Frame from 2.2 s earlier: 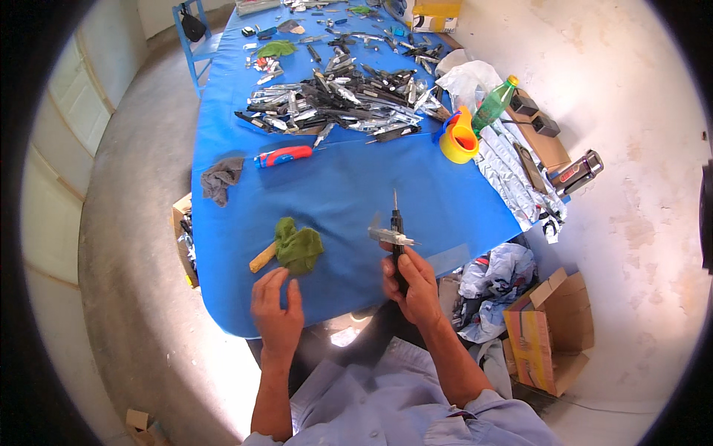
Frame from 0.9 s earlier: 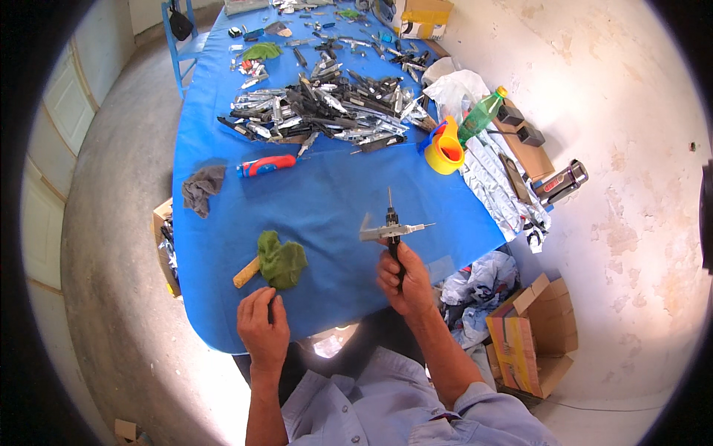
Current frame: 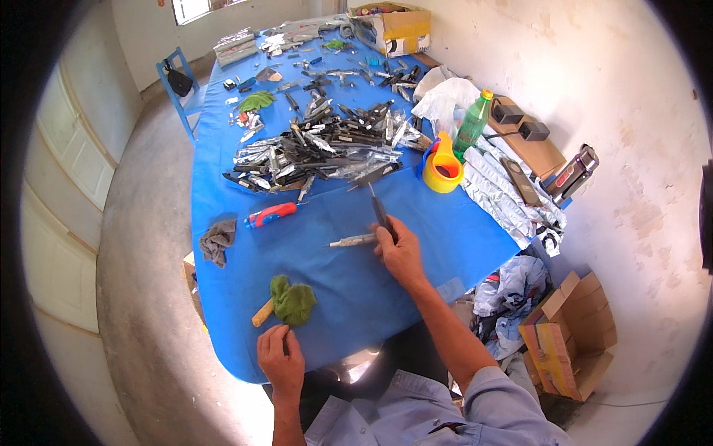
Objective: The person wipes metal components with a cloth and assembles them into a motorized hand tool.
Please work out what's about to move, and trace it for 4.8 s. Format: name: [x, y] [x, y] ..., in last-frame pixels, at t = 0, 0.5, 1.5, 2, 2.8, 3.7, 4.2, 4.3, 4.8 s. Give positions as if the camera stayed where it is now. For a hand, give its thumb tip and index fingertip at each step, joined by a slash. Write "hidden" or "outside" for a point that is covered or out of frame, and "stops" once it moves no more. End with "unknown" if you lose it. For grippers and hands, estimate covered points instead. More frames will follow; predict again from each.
black pen-shaped tester screwdriver: [382, 216] [404, 244] [382, 339] [380, 350] [374, 349] [381, 350] [381, 350] [382, 351] [379, 344]
green wiping cloth: [293, 301] [293, 301] [293, 293] [376, 338] [379, 330] [390, 340] [375, 310] [374, 310] [398, 344]
left hand: [288, 333]/[285, 329] [286, 334]/[282, 330] [295, 301]/[290, 293] [370, 345]/[367, 338] [371, 333]/[369, 328] [379, 341]/[375, 338] [365, 305]/[361, 305] [363, 304]/[359, 303] [396, 353]/[392, 352]
right hand: [381, 228]/[376, 221] [405, 246]/[395, 238] [389, 341]/[377, 339] [384, 345]/[374, 353] [379, 346]/[370, 358] [385, 341]/[377, 350] [389, 343]/[374, 352] [392, 346]/[376, 354] [391, 354]/[381, 359]

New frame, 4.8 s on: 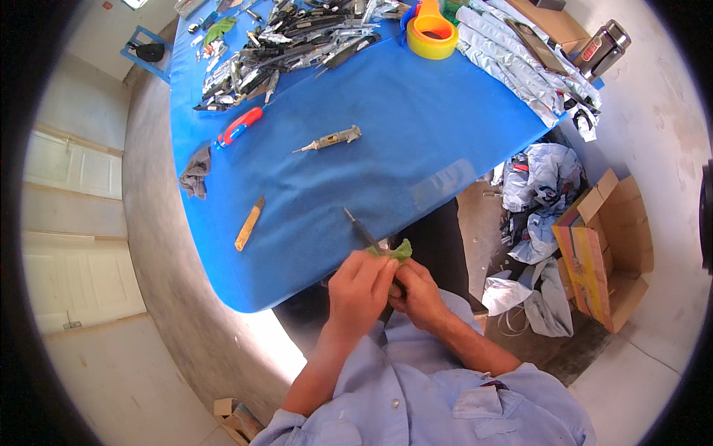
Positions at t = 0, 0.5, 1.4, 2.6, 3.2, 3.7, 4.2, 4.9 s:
black pen-shaped tester screwdriver: [378, 251] [381, 255] [387, 253] [342, 223] [353, 240] [342, 244] [336, 242] [352, 256]
green wiping cloth: [392, 252] [377, 227] [389, 237] [303, 295] [328, 240] [316, 246] [315, 249] [330, 235]
left hand: [392, 263]/[386, 262] [372, 235]/[368, 237] [382, 246]/[377, 248] [278, 286]/[291, 290] [316, 232]/[313, 231] [310, 236]/[308, 237] [306, 231]/[304, 233] [321, 243]/[319, 244]
right hand: [392, 264]/[381, 270] [394, 260]/[378, 258] [400, 256]/[383, 259] [339, 232]/[328, 218] [344, 249]/[344, 223] [358, 244]/[356, 240] [354, 248]/[353, 244] [355, 264]/[354, 249]

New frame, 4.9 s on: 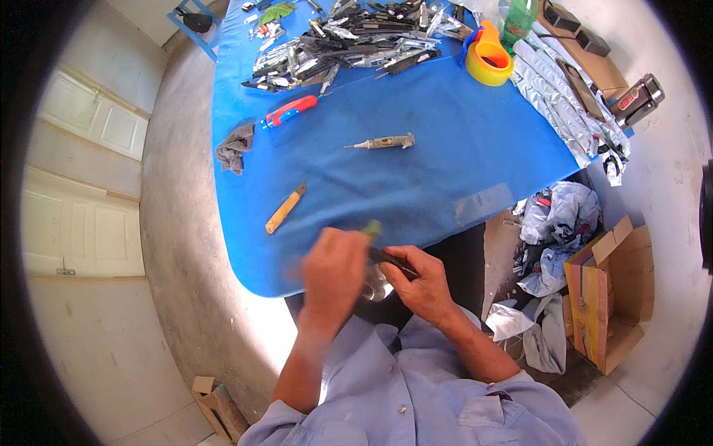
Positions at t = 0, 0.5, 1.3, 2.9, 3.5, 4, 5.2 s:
black pen-shaped tester screwdriver: [384, 258] [381, 250] [389, 257] [206, 325] [226, 261] [294, 269] [380, 206]
green wiping cloth: [370, 233] [325, 242] [375, 245] [329, 229] [329, 229] [329, 229] [337, 220]
left hand: [359, 240]/[357, 240] [310, 220]/[307, 223] [366, 252]/[364, 241] [194, 345]/[203, 347] [198, 291]/[208, 290] [264, 269]/[271, 268] [336, 235]/[324, 219]
right hand: [386, 266]/[387, 252] [402, 264]/[402, 252] [399, 253]/[393, 251] [307, 262]/[308, 261] [307, 260]/[306, 257] [303, 268]/[299, 261] [382, 204]/[372, 200]

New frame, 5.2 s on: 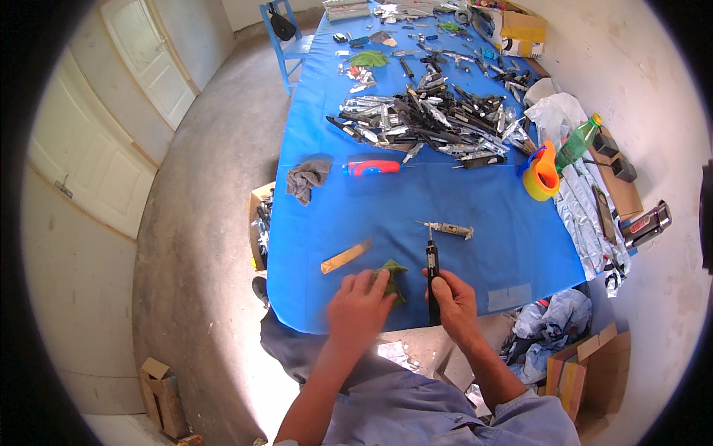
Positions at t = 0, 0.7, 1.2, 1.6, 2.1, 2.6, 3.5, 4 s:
black pen-shaped tester screwdriver: [432, 279] [343, 249] [338, 237] [336, 240] stops
green wiping cloth: [391, 280] [336, 244] [355, 266] [340, 241] [349, 282] [333, 268] [338, 259] [355, 284]
left hand: [385, 292]/[381, 276] [338, 259]/[333, 250] [354, 268]/[353, 260] [337, 252]/[336, 245] [350, 270]/[353, 268] [326, 261]/[326, 255] [335, 262]/[333, 255] [347, 271]/[347, 264]
right hand: [436, 278]/[425, 272] [350, 238]/[332, 246] [348, 233]/[331, 242] [344, 235]/[327, 246] [341, 240]/[330, 253] [343, 234]/[325, 251] [341, 236]/[323, 251] [341, 240]/[325, 251]

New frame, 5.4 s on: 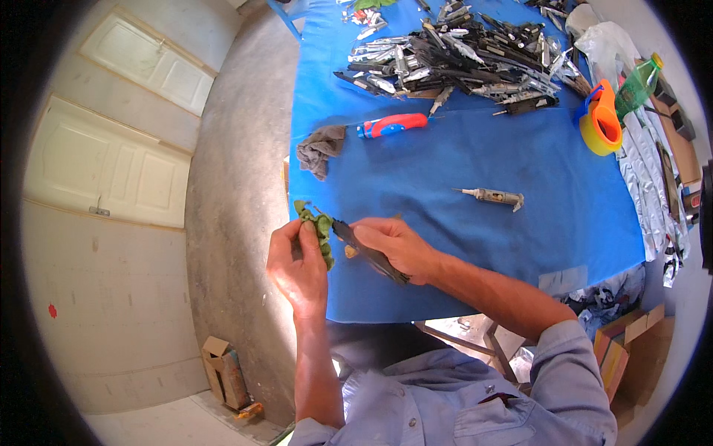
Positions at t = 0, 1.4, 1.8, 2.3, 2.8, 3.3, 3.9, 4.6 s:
black pen-shaped tester screwdriver: [367, 250] [367, 245] [361, 232] [373, 219] [384, 213] [400, 202] [401, 203] [413, 192]
green wiping cloth: [319, 232] [316, 229] [386, 262] [338, 251] [332, 234] stops
yellow utility knife: [355, 249] [355, 249] [355, 249] [355, 249] [355, 249] [355, 249] [384, 232] [361, 245]
left hand: [307, 227]/[307, 226] [311, 226]/[309, 225] [378, 257]/[375, 255] [321, 249]/[316, 242] [355, 275]/[350, 266] [367, 268]/[360, 254] [365, 247]/[361, 240] [367, 244]/[363, 243]
right hand: [356, 230]/[346, 245] [362, 225]/[344, 233] [362, 222]/[345, 226] [368, 204]/[355, 198] [381, 195]/[368, 191] [397, 180]/[375, 189] [396, 178]/[375, 182] [411, 167]/[390, 164]

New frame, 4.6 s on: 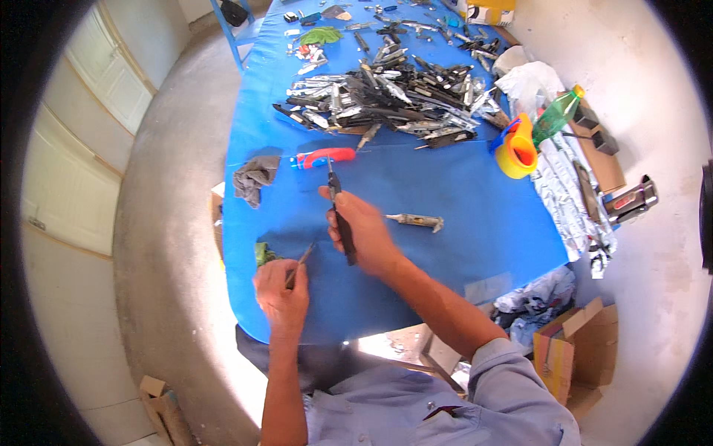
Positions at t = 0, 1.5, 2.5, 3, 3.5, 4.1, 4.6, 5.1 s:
black pen-shaped tester screwdriver: [342, 219] [454, 231] [471, 218] [448, 226] [456, 215] [453, 210] [439, 212] [432, 211]
yellow utility knife: [300, 264] [285, 275] [282, 275] [285, 272] stops
right hand: [341, 195]/[321, 193] [464, 230]/[455, 230] [479, 217]/[475, 213] [451, 228]/[454, 230] [463, 215]/[465, 221] [458, 210]/[459, 216] [444, 212]/[448, 220] [436, 210]/[442, 217]

